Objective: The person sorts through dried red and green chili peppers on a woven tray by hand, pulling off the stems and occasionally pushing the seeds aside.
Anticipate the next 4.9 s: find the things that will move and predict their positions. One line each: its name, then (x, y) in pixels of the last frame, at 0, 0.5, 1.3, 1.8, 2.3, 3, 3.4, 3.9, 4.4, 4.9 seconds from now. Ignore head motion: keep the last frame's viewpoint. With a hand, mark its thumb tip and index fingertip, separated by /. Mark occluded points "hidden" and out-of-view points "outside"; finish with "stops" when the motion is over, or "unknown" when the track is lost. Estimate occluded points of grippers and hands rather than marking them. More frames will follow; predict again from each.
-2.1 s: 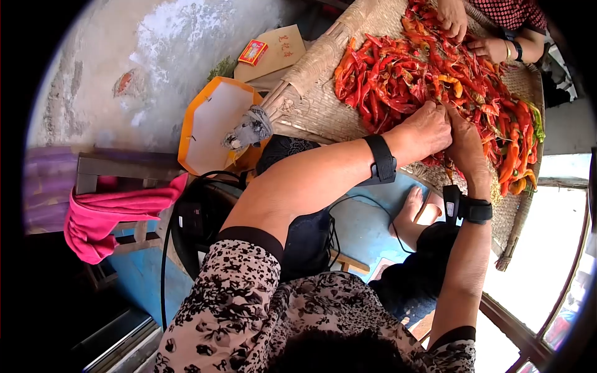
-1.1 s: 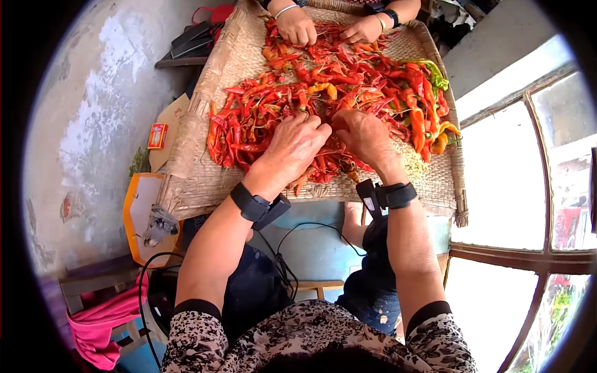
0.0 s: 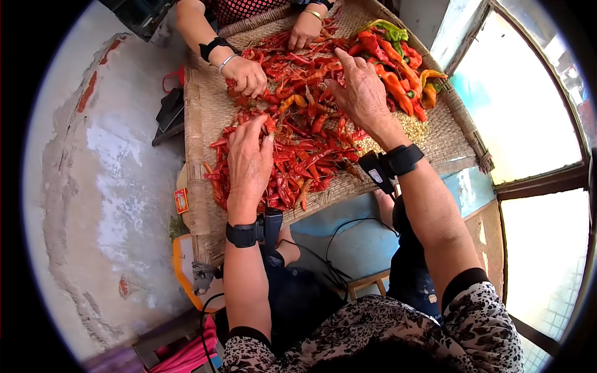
pile of dried red chilies: (289, 135) (278, 118) (286, 155) stops
small dried red chili: hidden hidden hidden hidden hidden hidden (189, 95) (178, 86) (220, 99) hidden
left hand: (269, 133)/(262, 115) (301, 152)/(298, 143) (258, 142)/(258, 133) (259, 139)/(256, 129) (278, 142)/(283, 128) (253, 134)/(251, 129) (188, 94)/(192, 89) (177, 96)/(182, 97) (210, 103)/(210, 103) (281, 130)/(275, 120)
right hand: (329, 74)/(342, 55) (286, 126)/(294, 132) (295, 138)/(299, 131) (319, 73)/(315, 83) (289, 101)/(298, 106) (336, 62)/(331, 59) (303, 91)/(306, 100) (308, 101)/(308, 105) (297, 105)/(300, 107) (290, 137)/(292, 127)

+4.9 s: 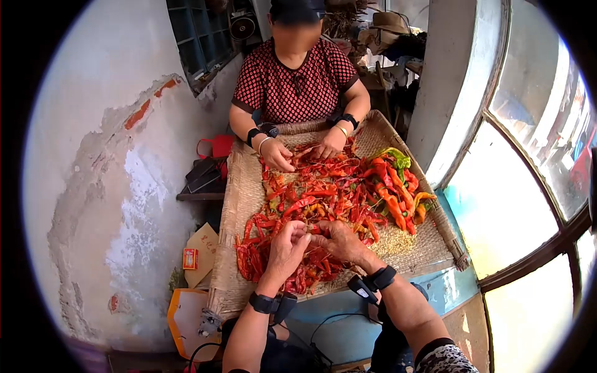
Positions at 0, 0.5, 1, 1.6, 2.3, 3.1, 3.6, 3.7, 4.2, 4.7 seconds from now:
pile of dried red chilies: (308, 210) (302, 217) (294, 219) (301, 228) (303, 231) (300, 221) (309, 229) (309, 229) (310, 221) (313, 229)
left hand: (308, 231)/(304, 222) (295, 250)/(293, 247) (294, 250)/(297, 241) (276, 247)/(269, 235) (269, 237)/(270, 225) (298, 246)/(296, 235) (264, 241)/(256, 228) (271, 244)/(267, 234) (299, 244)/(300, 237) (300, 257)/(296, 249)
right hand: (313, 238)/(315, 230) (314, 253)/(304, 236) (310, 252)/(310, 244) (323, 244)/(318, 225) (324, 240)/(323, 230) (316, 247)/(312, 223) (352, 199)/(362, 183) (333, 223)/(334, 211) (309, 247)/(306, 234) (342, 205)/(345, 191)

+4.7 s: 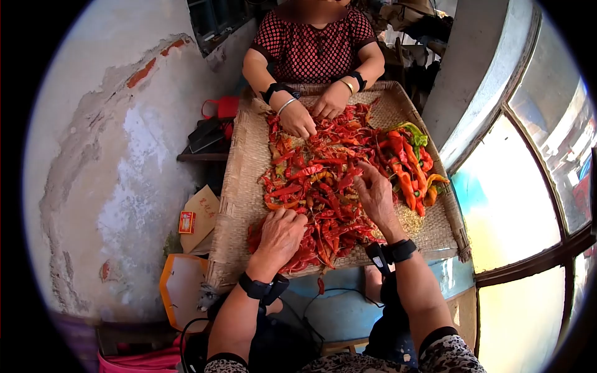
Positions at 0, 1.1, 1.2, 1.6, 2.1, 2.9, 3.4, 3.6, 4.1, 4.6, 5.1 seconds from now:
left hand: (304, 228)/(301, 218) (306, 213)/(294, 221) (297, 205)/(287, 219) (311, 224)/(303, 226) (311, 229)/(307, 223) (307, 228)/(303, 224) (311, 228)/(308, 222) (371, 276)/(365, 275) (396, 275)/(388, 262) (393, 276)/(384, 260) (382, 310)/(371, 306)
right hand: (355, 175)/(360, 161) (320, 204)/(326, 210) (341, 185)/(340, 189) (310, 219)/(317, 219) (332, 192)/(337, 189) (341, 181)/(341, 185) (397, 165)/(385, 164) (398, 162)/(385, 158) (341, 153)/(332, 159) (365, 150)/(358, 154) (343, 171)/(343, 180)

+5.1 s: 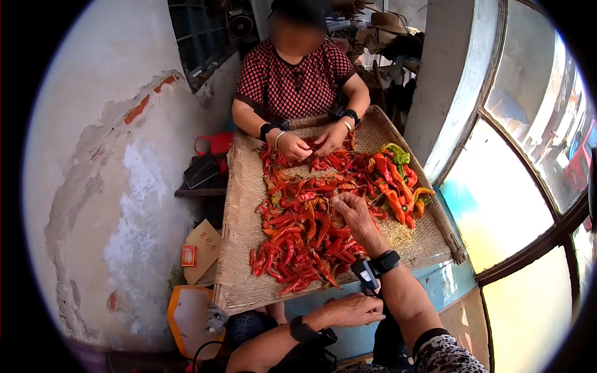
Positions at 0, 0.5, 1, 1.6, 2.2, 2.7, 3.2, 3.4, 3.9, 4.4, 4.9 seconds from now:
pile of dried red chilies: (308, 224) (316, 218) (314, 223) (314, 223) (314, 223) (314, 223) (306, 225) (312, 226) (327, 225) (324, 218) (320, 222)
left hand: (384, 316)/(373, 315) (297, 251)/(296, 242) (298, 238)/(300, 233) (280, 245)/(275, 230) (291, 236)/(289, 236) (306, 246)/(302, 232) (339, 295)/(343, 270) (334, 283)/(341, 264) (299, 245)/(300, 236) (299, 243)/(299, 237) (294, 244)/(291, 229)
right hand: (333, 196)/(334, 204) (319, 249)/(316, 238) (332, 225)/(329, 202) (355, 191)/(363, 180) (319, 237)/(319, 228) (350, 186)/(366, 172) (324, 229)/(322, 219) (355, 183)/(363, 171) (333, 207)/(333, 203) (307, 253)/(298, 239) (354, 183)/(355, 178)

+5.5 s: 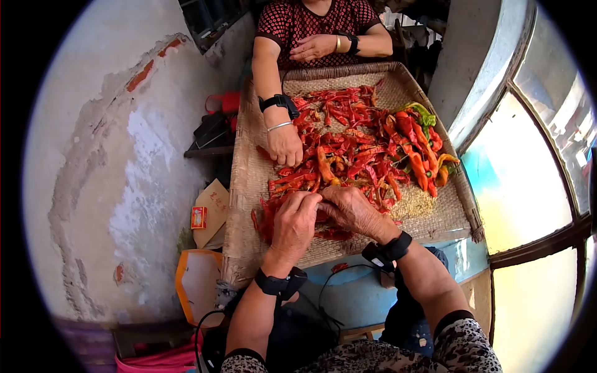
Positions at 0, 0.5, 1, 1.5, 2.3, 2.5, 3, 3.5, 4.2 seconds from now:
plump orange pepper: (324, 165) (324, 165) (324, 165) (324, 165) (324, 165) (324, 165) (324, 165) (327, 171) (372, 117)
left hand: (315, 204)/(318, 194) (313, 213)/(309, 196) (310, 219)/(309, 208) (297, 218)/(295, 198) (318, 212)/(316, 199) (315, 208)/(313, 196) (275, 200)/(271, 187) (281, 194)/(284, 183) (278, 191)/(283, 179)
right hand: (324, 206)/(320, 195) (345, 175)/(347, 178) (385, 140)/(379, 140) (341, 195)/(338, 185) (322, 219)/(317, 202) (321, 220)/(322, 211) (372, 153)/(380, 140) (332, 191)/(331, 170) (393, 134)/(394, 128)

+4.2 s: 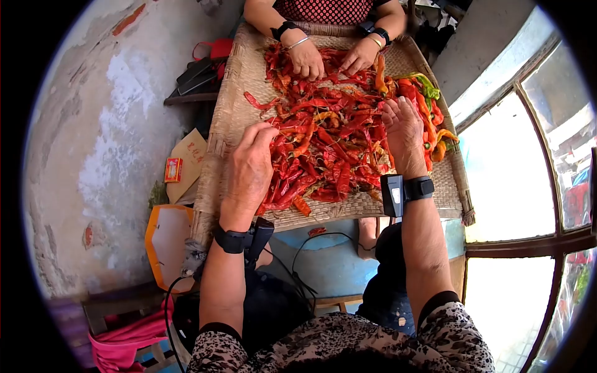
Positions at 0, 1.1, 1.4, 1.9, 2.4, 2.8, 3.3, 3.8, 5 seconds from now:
pile of dried red chilies: (322, 149) (322, 149) (322, 149) (322, 149) (322, 139) (325, 135) (317, 139) stops
large orange-red pepper: hidden (387, 87) (395, 74) (395, 74) hidden hidden hidden hidden hidden
plump red pepper: hidden hidden hidden hidden hidden hidden (340, 101) (340, 101) (384, 93)
left hand: (266, 137)/(274, 125) (278, 145)/(289, 137) (292, 149)/(301, 138) (298, 147)/(300, 130) (303, 171)/(315, 159) (301, 156)/(304, 136) (309, 194)/(290, 123) unknown
right hand: (400, 96)/(400, 91) (402, 88)/(393, 89) (328, 150)/(326, 123) (359, 102)/(356, 97) (355, 121)/(351, 117) (333, 155)/(331, 132) (328, 187)/(324, 119) (338, 195)/(332, 118) (385, 103)/(387, 98)

